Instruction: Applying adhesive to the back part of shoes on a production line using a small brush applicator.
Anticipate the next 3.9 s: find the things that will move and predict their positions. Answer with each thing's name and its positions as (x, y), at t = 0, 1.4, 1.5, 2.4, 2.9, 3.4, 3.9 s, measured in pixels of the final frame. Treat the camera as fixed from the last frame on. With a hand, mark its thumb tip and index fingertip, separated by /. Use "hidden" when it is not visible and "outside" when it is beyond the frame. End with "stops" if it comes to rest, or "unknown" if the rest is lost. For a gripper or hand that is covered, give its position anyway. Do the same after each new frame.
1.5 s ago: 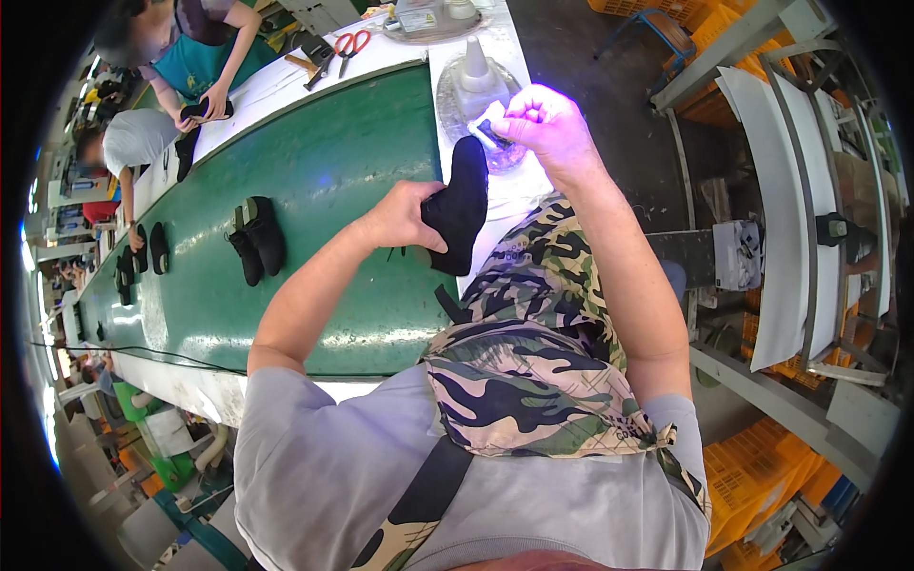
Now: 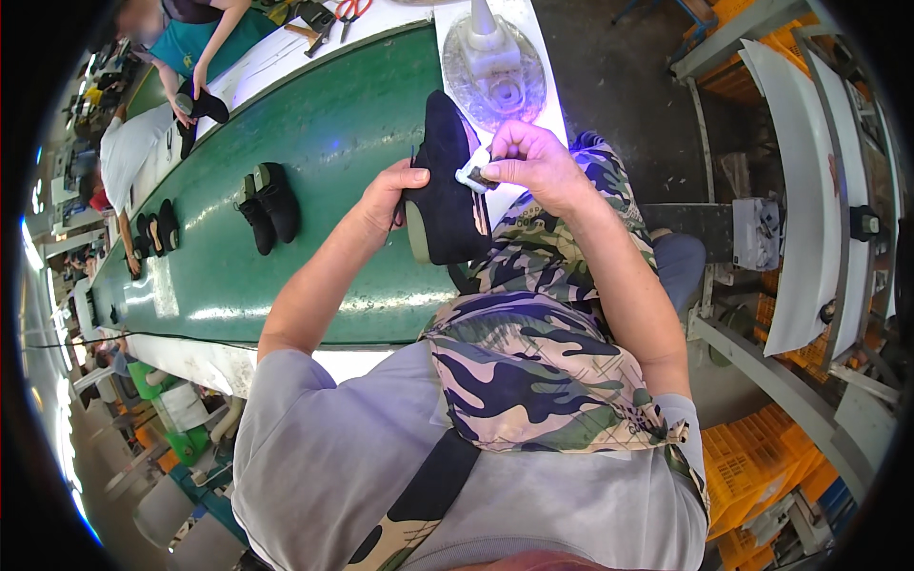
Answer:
small white brush applicator: (476, 173) (488, 196) (488, 196) (657, 179) (675, 180) (683, 185) (674, 191)
black shoe on green last: (446, 183) (443, 204) (441, 205) (724, 118) hidden (880, 186) hidden
black shoe on green last: (257, 221) (257, 221) (257, 221) hidden hidden hidden (273, 201)
left hand: (428, 175)/(444, 168) (429, 195)/(451, 195) (427, 196)/(449, 194) (698, 94)/(679, 56) unknown
right hand: (487, 170)/(496, 157) (508, 204)/(520, 189) (509, 203)/(520, 187) (658, 180)/(662, 187) (676, 183)/(677, 190) (683, 188)/(686, 193) (682, 194)/(680, 191)

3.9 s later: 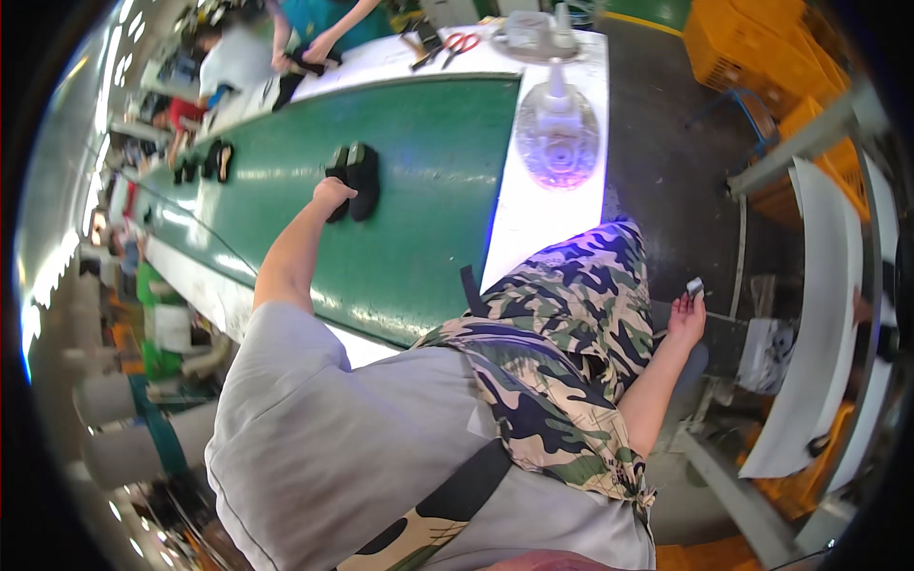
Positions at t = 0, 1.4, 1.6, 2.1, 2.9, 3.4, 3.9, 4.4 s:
small white brush applicator: (694, 288) (573, 163) (569, 165) (574, 167) (595, 169) (550, 123) (535, 130) (526, 148)
black shoe on green last: (336, 183) (387, 206) (395, 222) (400, 227) (442, 191) (476, 178) (478, 183) (486, 174)
black shoe on green last: (363, 181) (358, 178) (361, 194) (369, 208) stops
left hand: (360, 193)/(349, 187) (361, 247)/(371, 242) (358, 264)/(368, 253) (395, 242)/(389, 216) (440, 204)/(447, 187) (482, 170)/(479, 137) (484, 174)/(482, 139) (492, 176)/(489, 137)
right hand: (701, 293)/(700, 290) (579, 167)/(581, 164) (577, 170)/(578, 167) (581, 170)/(584, 167) (596, 165)/(603, 168) (560, 125)/(568, 122) (546, 130)/(555, 128) (534, 144)/(543, 143)

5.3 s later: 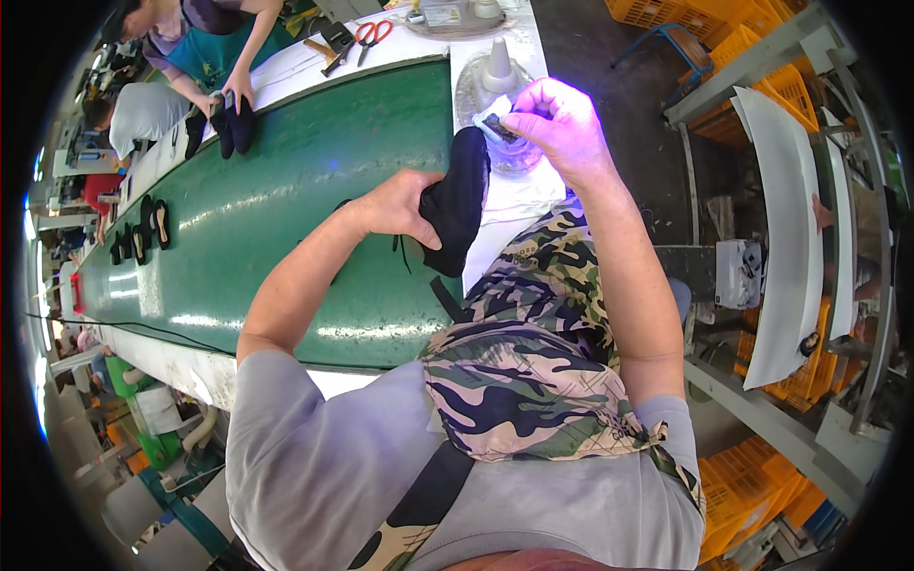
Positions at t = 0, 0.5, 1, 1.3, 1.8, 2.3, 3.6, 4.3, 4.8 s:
small white brush applicator: (497, 121) (496, 119) (477, 159) (479, 192) (501, 214) (512, 219) (631, 190) (649, 214) (662, 224)
black shoe on green last: (457, 203) (448, 218) (444, 210) (448, 204) (450, 210) (457, 224) (568, 160) hidden hidden
left hand: (434, 243)/(451, 202) (433, 240)/(460, 195) (436, 207)/(461, 192) (435, 192)/(454, 186) (435, 183)/(455, 190) (435, 198)/(464, 194) (555, 160)/(558, 132) unknown
right hand: (506, 120)/(516, 116) (510, 118)/(519, 116) (492, 161)/(502, 153) (493, 191)/(504, 183) (518, 220)/(529, 209) (533, 228)/(544, 218) (626, 197)/(630, 199) (652, 217)/(652, 221) (665, 229)/(667, 232)

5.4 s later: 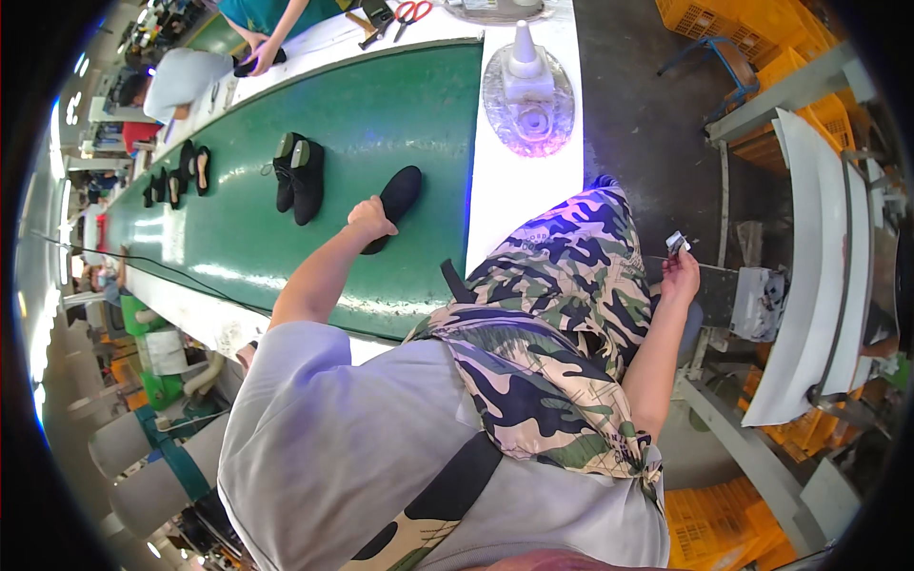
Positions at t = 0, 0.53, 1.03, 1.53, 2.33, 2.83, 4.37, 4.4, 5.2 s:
small white brush applicator: (676, 244) (610, 157) (543, 122) (534, 134) (549, 127) (558, 108) (502, 200) (502, 200) (504, 207)
black shoe on green last: (393, 204) (404, 170) (466, 189) (479, 188) (500, 176) (493, 196) (471, 197) (471, 198) (461, 203)
left hand: (394, 228)/(374, 210) (401, 182)/(406, 174) (469, 174)/(462, 141) (482, 176)/(479, 140) (472, 202)/(492, 162) (462, 225)/(495, 184) (457, 175)/(476, 184) (457, 177)/(474, 185) (446, 193)/(472, 203)
right hand: (683, 246)/(683, 247) (616, 158)/(622, 159) (551, 117)/(560, 117) (543, 131)/(553, 133) (555, 126)/(565, 124) (570, 109)/(580, 109) (518, 205)/(531, 196) (518, 207)/(531, 198) (521, 219)/(538, 211)

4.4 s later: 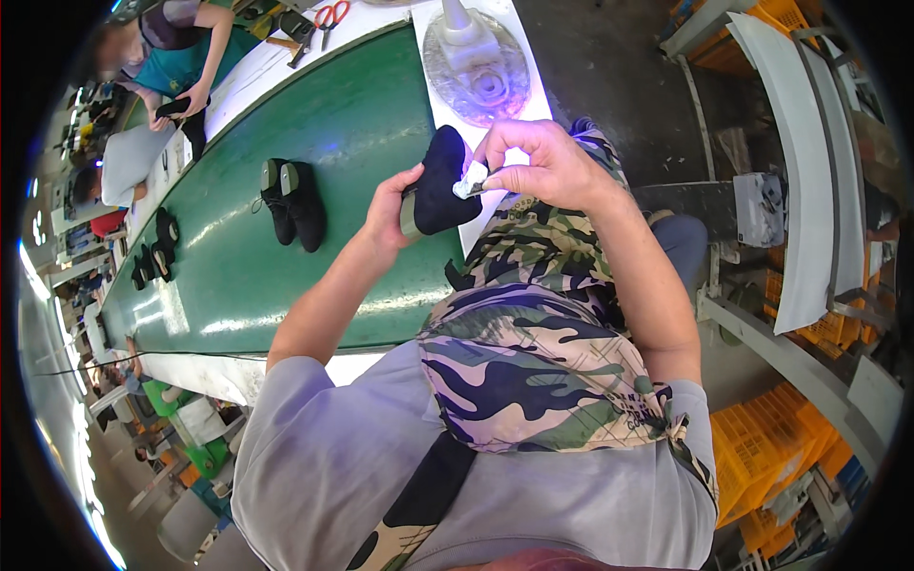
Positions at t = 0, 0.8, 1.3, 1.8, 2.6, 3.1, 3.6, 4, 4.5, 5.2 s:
small white brush applicator: (471, 181) (475, 189) (496, 164) (659, 142) (682, 153) (682, 153) (671, 171) (612, 111) (502, 87) (492, 95)
black shoe on green last: (441, 184) (433, 191) (438, 177) (631, 125) (859, 185) (852, 211) stops
black shoe on green last: (304, 204) (304, 204) (304, 204) hidden hidden hidden (320, 188) (337, 199) (370, 212) (380, 242)
left hand: (420, 167)/(441, 170) (415, 186)/(444, 188) (455, 177)/(464, 179) (617, 98)/(615, 93) (866, 190)/(869, 167) (752, 211)/(773, 185) (344, 216)/(316, 199) (342, 180)/(312, 173) (355, 220)/(361, 204) (361, 232)/(355, 229)
right hand: (490, 184)/(501, 170) (497, 195)/(512, 182) (513, 171)/(519, 159) (658, 147)/(661, 153) (681, 160)/(684, 164) (683, 160)/(683, 158) (679, 172)/(680, 172) (619, 115)/(624, 114) (509, 87)/(510, 83) (503, 94)/(502, 94)

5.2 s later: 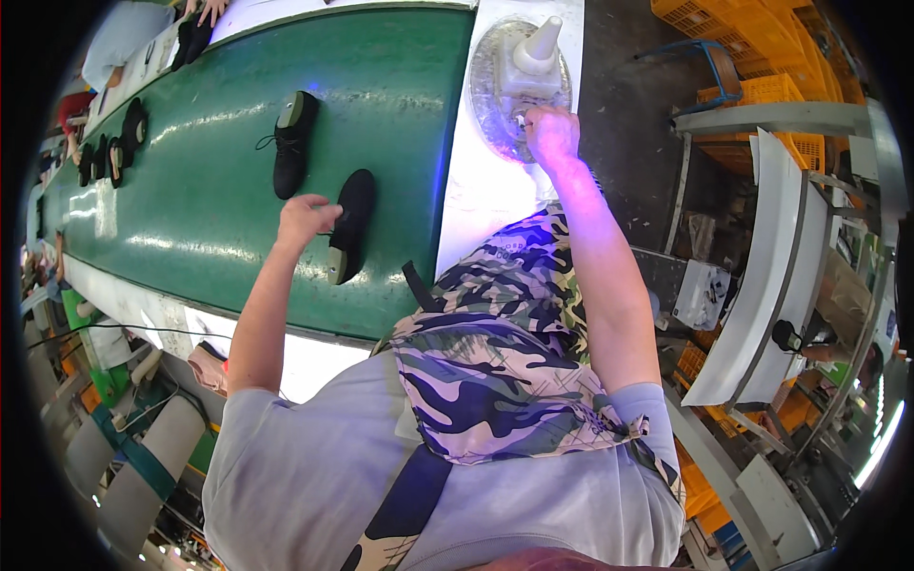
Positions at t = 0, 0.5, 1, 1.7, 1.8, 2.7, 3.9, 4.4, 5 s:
small white brush applicator: (521, 121) (529, 121) (558, 136) (515, 103) (514, 105) (460, 105) (613, 148) (621, 169) (612, 139)
black shoe on green last: (351, 226) (349, 227) (357, 194) (431, 217) (432, 219) (408, 191) (555, 194) (551, 182) (510, 210)
left hand: (336, 210)/(328, 202) (356, 243)/(333, 228) (354, 207)/(358, 192) (429, 184)/(420, 153) (432, 187)/(421, 155) (397, 172)/(385, 139) (515, 158)/(560, 138) (508, 168)/(540, 143) (467, 236)/(484, 200)
right hand: (533, 125)/(532, 125) (537, 128)/(540, 126) (565, 133)/(570, 136) (526, 107)/(537, 104) (525, 108)/(536, 105) (467, 107)/(481, 100) (626, 154)/(634, 155) (634, 175)/(644, 171) (621, 146)/(631, 144)

